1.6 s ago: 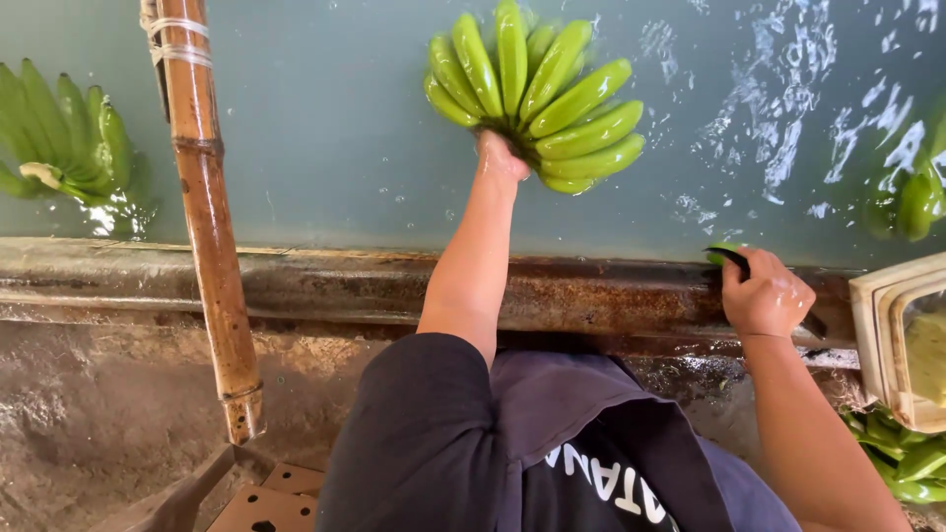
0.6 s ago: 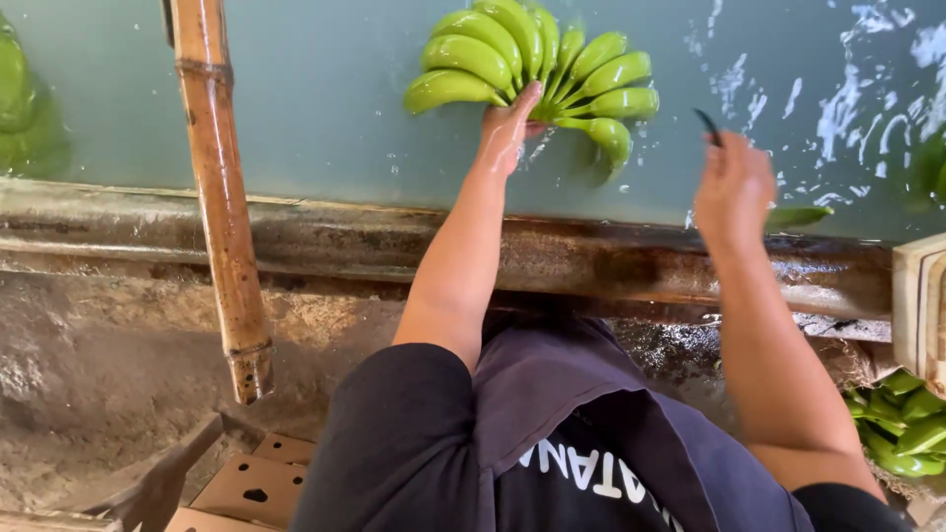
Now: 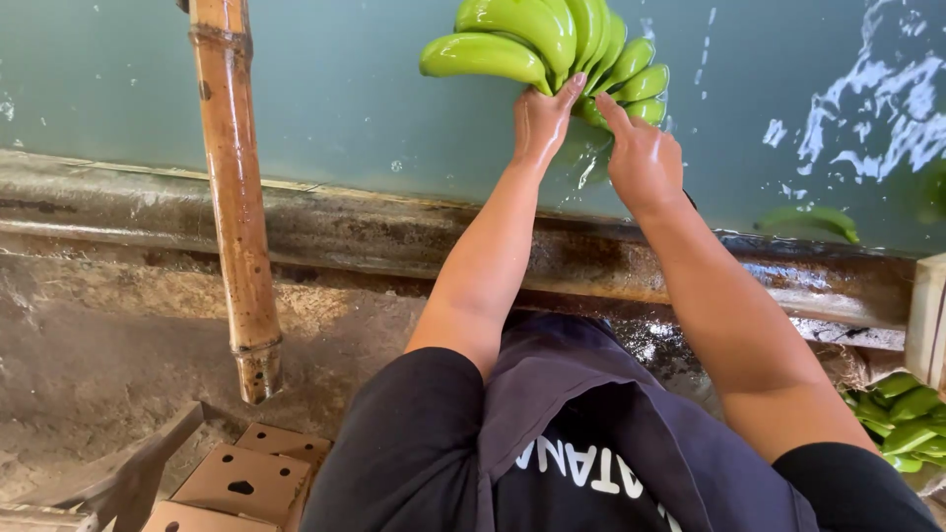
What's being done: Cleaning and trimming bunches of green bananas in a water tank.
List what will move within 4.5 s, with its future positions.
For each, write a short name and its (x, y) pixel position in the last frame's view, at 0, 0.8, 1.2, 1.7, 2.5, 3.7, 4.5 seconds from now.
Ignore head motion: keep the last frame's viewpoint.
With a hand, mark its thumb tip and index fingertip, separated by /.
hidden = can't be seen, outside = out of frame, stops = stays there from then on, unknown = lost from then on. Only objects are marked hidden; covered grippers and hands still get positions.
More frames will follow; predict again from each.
curved black knife: (665, 177) (672, 150) (681, 122) (826, 205) hidden (873, 263) outside
green banana bunch: (547, 59) (560, 72) (579, 24) (602, 13) (456, 69) (499, 87) (296, 123)
single green banana: hidden hidden (586, 100) (729, 184) (812, 184) (817, 200) outside
single curved green banana: (810, 220) (810, 220) (810, 220) (819, 222) (827, 224) (922, 223) outside
left hand: (583, 75)/(563, 72) (511, 72)/(533, 82) (529, 65)/(522, 63) (558, 91)/(564, 55) (453, 96)/(464, 75) (402, 117)/(411, 95) (538, 176)/(545, 159)
right hand: (622, 135)/(600, 97) (661, 68)/(663, 58) (596, 140)/(626, 119) (719, 203)/(762, 177) (786, 207)/(824, 199) (794, 228)/(836, 226) outside

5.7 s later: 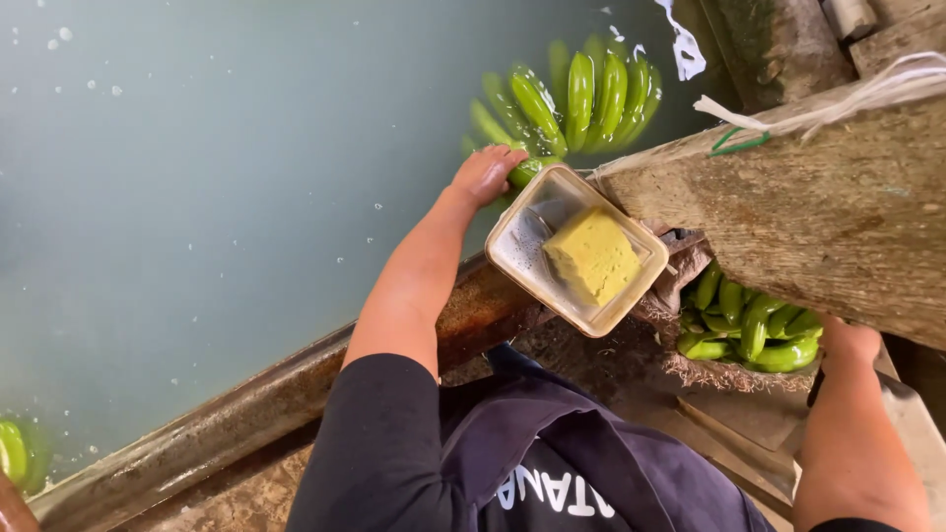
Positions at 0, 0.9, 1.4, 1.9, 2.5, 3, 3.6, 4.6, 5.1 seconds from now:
curved black knife: (817, 384) (519, 365) (480, 273) (485, 271) (517, 253) (216, 249) (495, 175) (346, 279) (332, 358)
large green banana bunch: (565, 111) (443, 195) (387, 209) (322, 217) (286, 240) (266, 245) (312, 229) (257, 230) (269, 240)
left hand: (504, 187)/(524, 156) (367, 217)/(346, 226) (289, 242)/(289, 241) (292, 247)/(289, 244) (258, 266)/(251, 259) (209, 288)/(237, 255) (236, 260)/(262, 241) (216, 294)/(249, 256) (189, 293)/(225, 247)
right hand: (821, 309)/(830, 325) (502, 351)/(498, 351) (473, 267)/(470, 261) (478, 271)/(475, 265) (512, 253)/(508, 249) (181, 279)/(149, 273) (450, 131)/(451, 118) (320, 252)/(304, 246) (311, 354)/(279, 346)

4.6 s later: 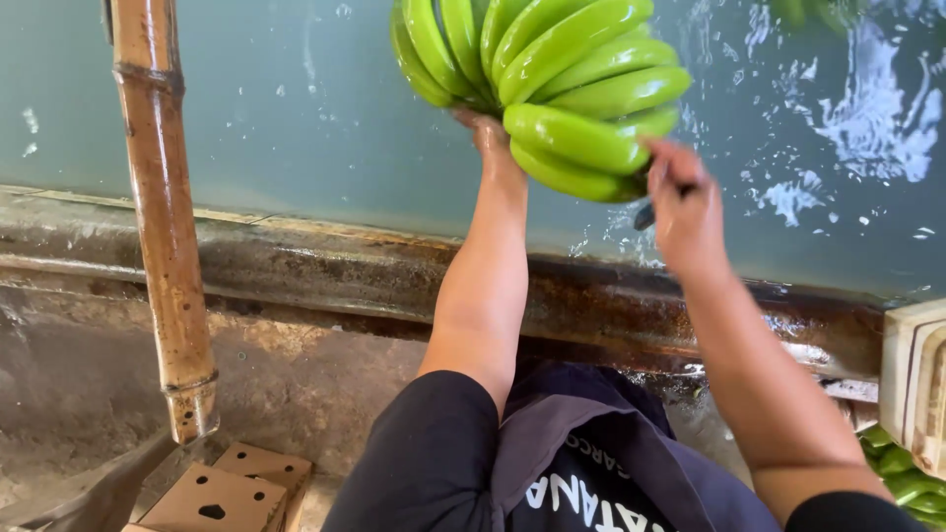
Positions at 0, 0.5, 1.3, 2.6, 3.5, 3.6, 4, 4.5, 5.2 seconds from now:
curved black knife: (661, 204) (667, 289) (754, 151) (724, 348) (612, 228) (605, 228) (607, 223) (744, 92) (644, 356)
large green banana bunch: (544, 74) (587, 101) (586, 125) (617, 130) (598, 134) (596, 135) (601, 132) (616, 133) (635, 138)
left hand: (454, 107)/(495, 89) (466, 94)/(514, 69) (535, 113)/(538, 101) (547, 113)/(562, 101) (556, 136)/(552, 106) (556, 137)/(552, 106) (561, 138)/(551, 103) (564, 133)/(560, 99) (560, 118)/(565, 93)
right hand: (659, 159)/(650, 142) (631, 265)/(612, 236) (714, 99)/(707, 22) (696, 346)/(643, 331) (585, 253)/(538, 166) (582, 254)/(533, 167) (586, 251)/(528, 170) (674, 100)/(674, 77) (575, 317)/(609, 259)

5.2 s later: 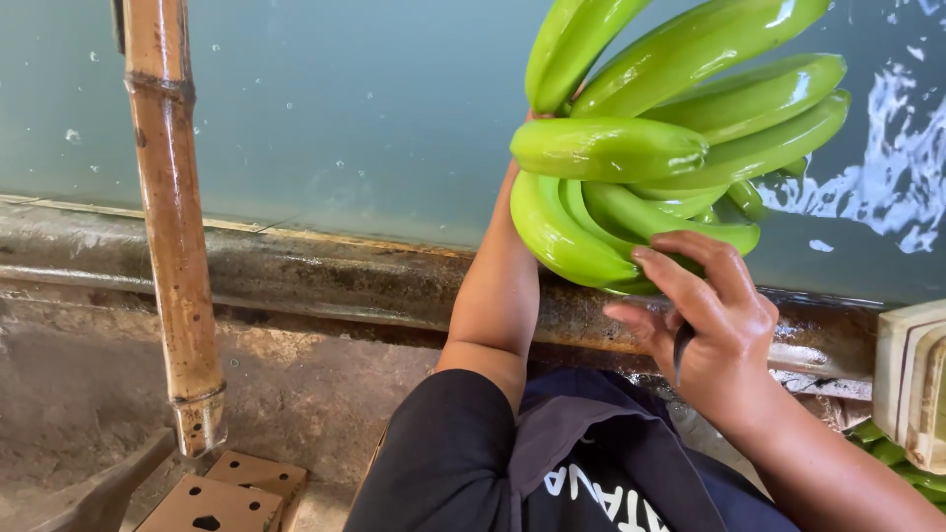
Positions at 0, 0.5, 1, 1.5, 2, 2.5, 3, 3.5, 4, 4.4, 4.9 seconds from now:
curved black knife: (683, 343) (863, 165) (778, 294) (768, 297) (755, 285) (777, 297) (711, 276) (582, 193) (567, 182) (605, 165) (745, 212)
large green banana bunch: (658, 133) (680, 124) (582, 97) (521, 66) (489, 78) (485, 108) (487, 123) (524, 112) (542, 117) (540, 123) (557, 134)
left hand: (573, 115)/(578, 91) (585, 108)/(604, 97) (628, 131)/(601, 117) (512, 90)/(522, 116) (496, 109)/(485, 112) (480, 127)/(476, 143) (460, 127)/(464, 154) (486, 117)/(464, 102) (501, 117)/(475, 95) (500, 119)/(480, 101) (510, 126)/(483, 110)
right hand: (608, 306)/(647, 247) (807, 127)/(881, 84) (741, 266)/(767, 257) (734, 269)/(740, 263) (734, 269)/(740, 264) (755, 279)/(758, 266) (670, 226)/(684, 214) (550, 159)/(536, 126) (544, 155)/(525, 123) (545, 146)/(524, 124) (641, 109)/(664, 90)

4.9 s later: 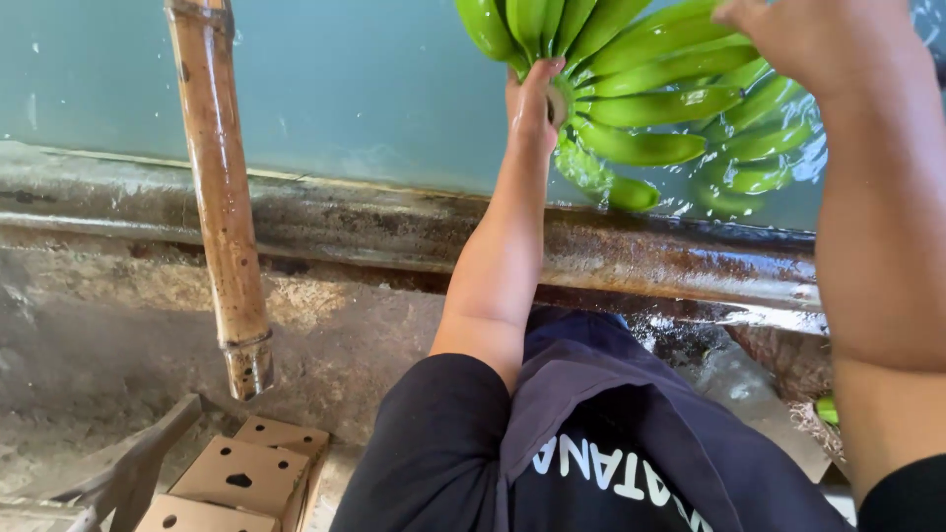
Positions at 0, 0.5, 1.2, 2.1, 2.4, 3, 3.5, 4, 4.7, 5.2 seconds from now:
curved black knife: (816, 134) outside outside (837, 520) (829, 504) (901, 293) (881, 291) (878, 278) (891, 285) (883, 273)
large green banana bunch: (599, 77) (520, 48) (173, 2) stops
small green banana bunch: (754, 145) (754, 145) (754, 145) (731, 137) (750, 120) (706, 109) (643, 87) (660, 105) outside outside
single green banana: hidden (917, 120) (868, 491) hidden hidden hidden hidden hidden hidden hidden
left hand: (555, 64)/(522, 52) (486, 64)/(490, 68) (610, 93)/(609, 83) (721, 135)/(702, 119) (741, 161)/(743, 133) (633, 130)/(625, 124) (611, 105)/(590, 96) (592, 113)/(565, 84) outside outside
right hand: (711, 26)/(733, 6) outside outside unknown

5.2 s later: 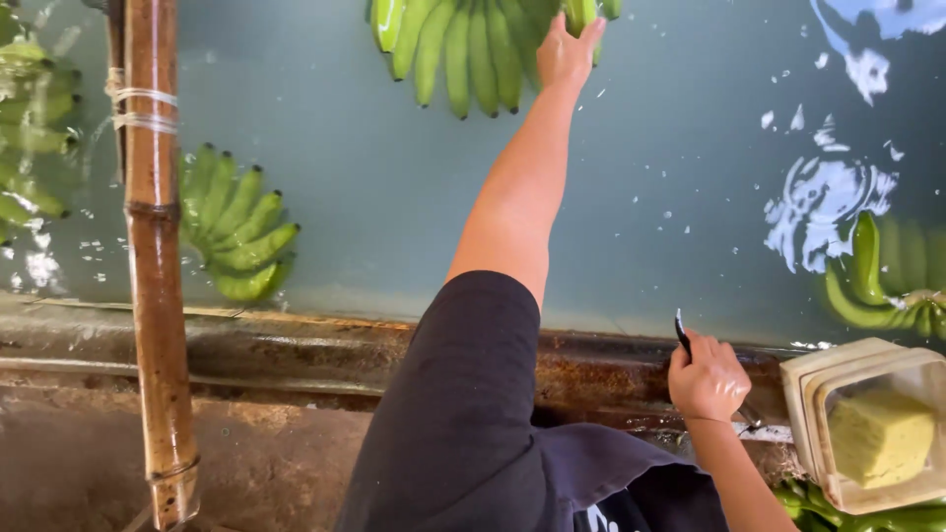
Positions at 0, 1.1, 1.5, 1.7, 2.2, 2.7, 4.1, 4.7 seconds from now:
curved black knife: (702, 366) (713, 370) (720, 365) (719, 367) (720, 362) (717, 355) (687, 289) (543, 181)
wide green banana bunch: (488, 44) (535, 124) (530, 166) (539, 180) (535, 176) (520, 171) (524, 204) (516, 210)
left hand: (599, 20)/(559, 15) (520, 131)/(510, 126) (458, 155)/(480, 160) (451, 170)/(495, 154) (443, 190)/(493, 161) (459, 175)/(496, 169) (516, 190)/(490, 166) (509, 189)/(485, 179)
right hand: (687, 344)/(687, 331) (692, 346)/(694, 337) (704, 343)/(704, 339) (705, 343)/(704, 339) (705, 338)/(702, 331) (703, 334)/(703, 325) (673, 283)/(669, 265) (544, 183)/(535, 151)

